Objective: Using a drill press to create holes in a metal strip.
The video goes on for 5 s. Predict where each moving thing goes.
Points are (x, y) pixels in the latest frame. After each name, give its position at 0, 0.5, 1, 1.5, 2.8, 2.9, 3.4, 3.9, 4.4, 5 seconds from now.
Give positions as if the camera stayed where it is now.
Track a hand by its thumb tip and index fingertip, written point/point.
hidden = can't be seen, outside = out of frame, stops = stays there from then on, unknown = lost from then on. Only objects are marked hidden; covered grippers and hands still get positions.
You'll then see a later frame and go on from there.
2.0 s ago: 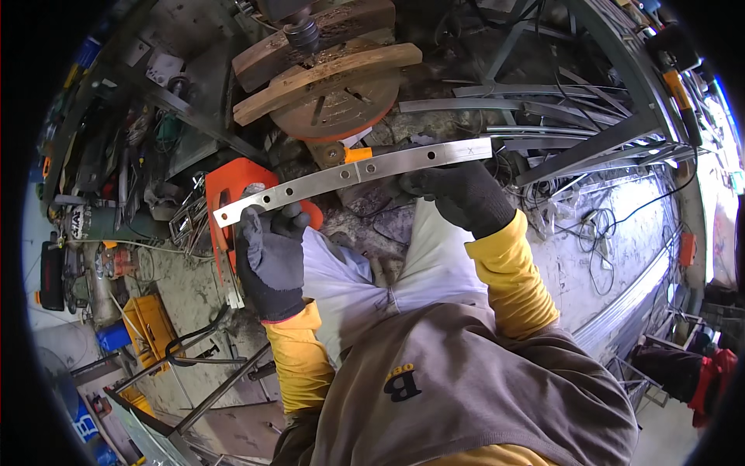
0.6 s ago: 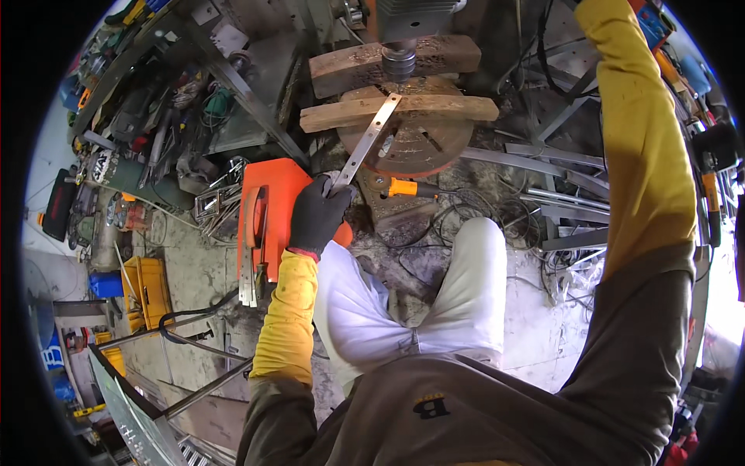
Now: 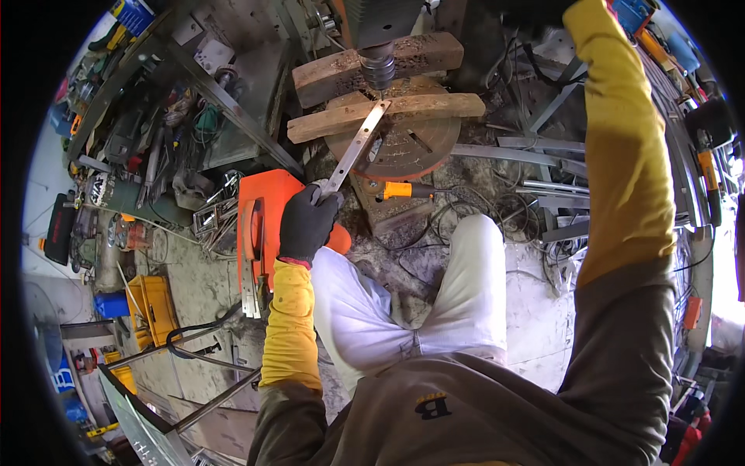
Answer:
perforated metal strip: (355, 149) (353, 150) (351, 150) (351, 148) (350, 143) (356, 140) (341, 147) stops
drill press feed handle: hidden (451, 34) (443, 37) (438, 36) (445, 31) (453, 31) (433, 35) stops
left hand: (338, 194)/(333, 198) (335, 195)/(334, 194) (332, 195)/(332, 194) (333, 193)/(328, 197) (325, 186)/(315, 192) (332, 183)/(322, 186) (318, 188)/(309, 190) (318, 185)/(309, 187) (313, 183)/(305, 185) (315, 181)/(306, 182)
right hand: outside (458, 64)/(449, 62) (445, 67)/(442, 65) (443, 68)/(438, 63) (445, 56)/(439, 47) (453, 56)/(449, 47) (430, 50)/(432, 53) stops

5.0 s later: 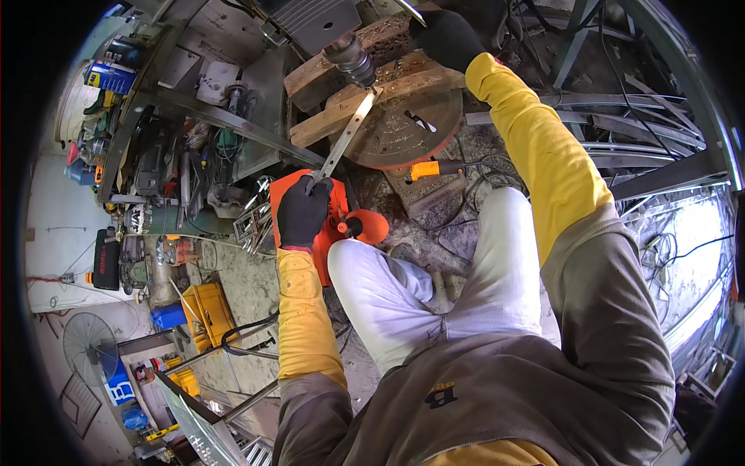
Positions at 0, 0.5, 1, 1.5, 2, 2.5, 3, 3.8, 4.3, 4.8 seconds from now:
left hand: (327, 180)/(321, 182) (325, 182)/(320, 178) (326, 181)/(320, 183) (323, 182)/(318, 182) (325, 182)/(320, 184) (323, 184)/(318, 178) (321, 180)/(317, 178) (347, 187)/(344, 192) (338, 186)/(331, 191) (337, 186)/(331, 189)

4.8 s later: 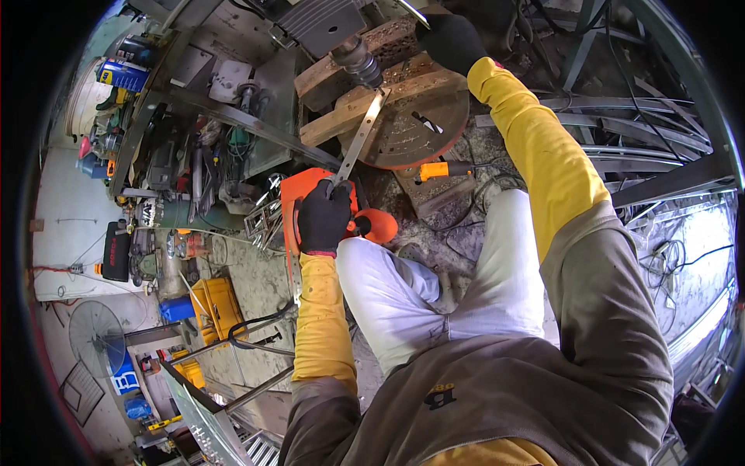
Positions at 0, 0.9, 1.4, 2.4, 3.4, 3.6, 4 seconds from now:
drill press feed handle: (414, 13) (420, 14) (429, 13) outside (420, 3) (421, 5) (427, 10)
left hand: (345, 184)/(339, 187) (346, 184)/(339, 188) (341, 177)/(334, 180) (342, 202)/(329, 186) (344, 189)/(342, 181) (341, 183)/(338, 177) (337, 185)/(332, 183)
right hand: (417, 28)/(420, 23) (425, 27)/(429, 29) (431, 27)/(436, 25) (444, 17)/(436, 17) outside/(434, 5) (432, 8)/(433, 15) (425, 33)/(430, 35)

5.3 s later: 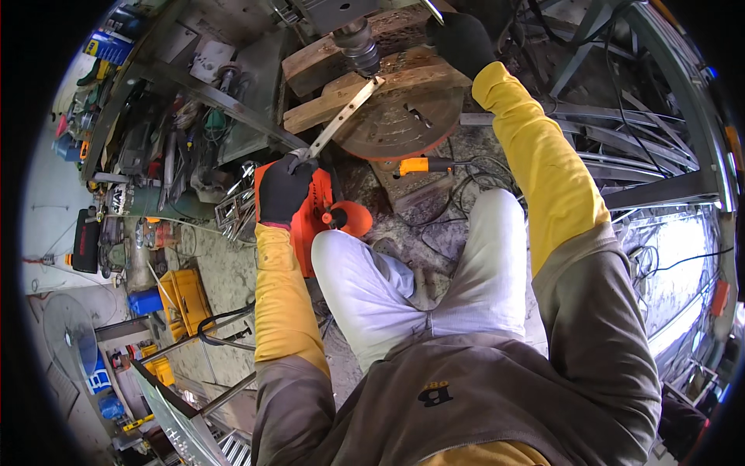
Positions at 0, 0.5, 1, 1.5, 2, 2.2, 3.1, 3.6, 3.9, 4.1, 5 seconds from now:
perforated metal strip: (336, 122) (355, 123) (355, 123) (346, 120) (350, 125) (344, 116) (341, 117) (332, 116) (346, 111) (339, 121) (342, 120)
drill press feed handle: (432, 8) (437, 5) (433, 1) outside outside outside hidden hidden hidden outside outside
left hand: (315, 163)/(310, 156) (335, 169)/(327, 163) (339, 172)/(327, 164) (319, 164)/(314, 158) (337, 168)/(326, 162) (321, 163)/(312, 157) (323, 162)/(316, 159) (306, 156)/(295, 153) (312, 159)/(303, 159) (313, 165)/(304, 164) (320, 159)/(311, 155)
right hand: (431, 21)/(436, 29) (430, 21)/(436, 27) (433, 23)/(437, 27) (441, 17)/(444, 22) (455, 17)/(450, 16) (451, 28)/(452, 12) (368, 38)/(396, 14) (352, 56)/(348, 45) (386, 48)/(379, 30) (403, 11)/outside unknown

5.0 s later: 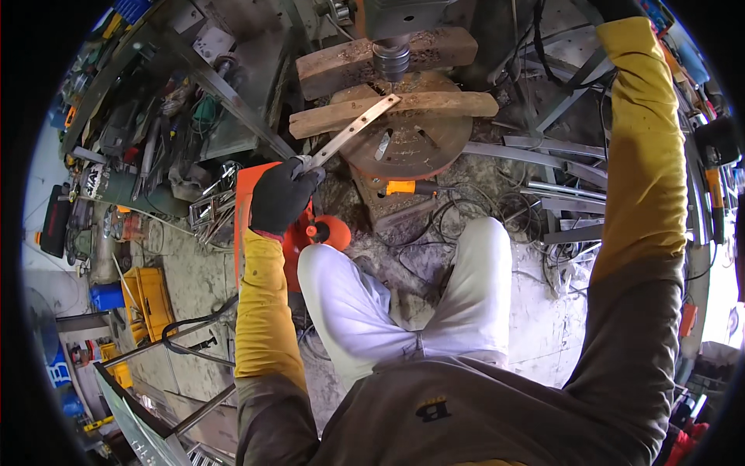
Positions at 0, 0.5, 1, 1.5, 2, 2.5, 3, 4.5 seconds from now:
drill press feed handle: outside (482, 7) (459, 31) stops
left hand: (319, 172)/(308, 166) (321, 171)/(309, 164) (314, 170)/(300, 165) (313, 161)/(299, 155) (311, 160)/(299, 155) (308, 160)/(297, 151) (306, 159)/(296, 149) (303, 153)/(292, 150)
right hand: outside (497, 52)/(488, 42) (452, 57)/(449, 65) (454, 56)/(448, 55) (453, 57)/(448, 59) (453, 57)/(448, 57) (452, 57)/(447, 56) (458, 46)/(447, 52)

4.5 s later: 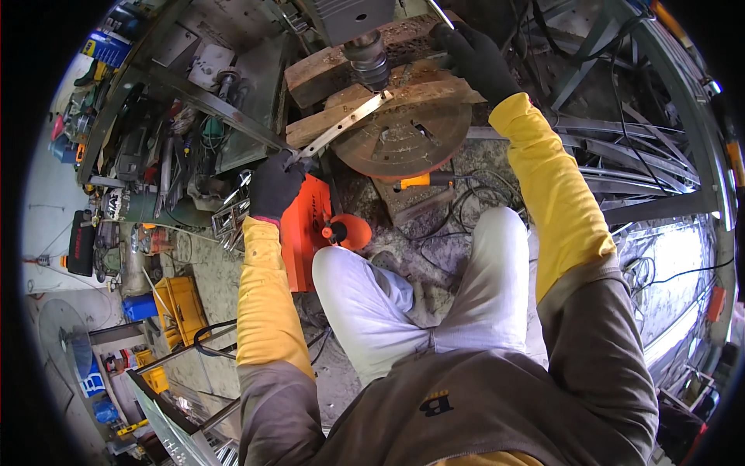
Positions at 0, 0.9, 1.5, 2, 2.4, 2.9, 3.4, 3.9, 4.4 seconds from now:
perforated metal strip: (335, 129) (352, 140) (351, 134) (340, 126) (341, 128) (358, 133) (358, 134) (385, 145) (350, 122)
drill press feed handle: (441, 13) (451, 0) (443, 13) (445, 16) (448, 16) (446, 12) (441, 4) outside outside
left hand: (307, 158)/(298, 156) (335, 184)/(323, 190) (326, 175)/(315, 170) (310, 159)/(299, 154) (311, 160)/(302, 157) (335, 175)/(319, 183) (337, 177)/(323, 178) (392, 201)/(380, 192) (317, 157)/(304, 150)
right hand: (445, 30)/(437, 38) (461, 26)/(469, 25) (443, 52)/(444, 58) (447, 46)/(439, 46) (447, 49)/(441, 47) (443, 36)/(446, 36) (456, 35)/(451, 29) (452, 20)/(469, 37) (452, 20)/(470, 5)

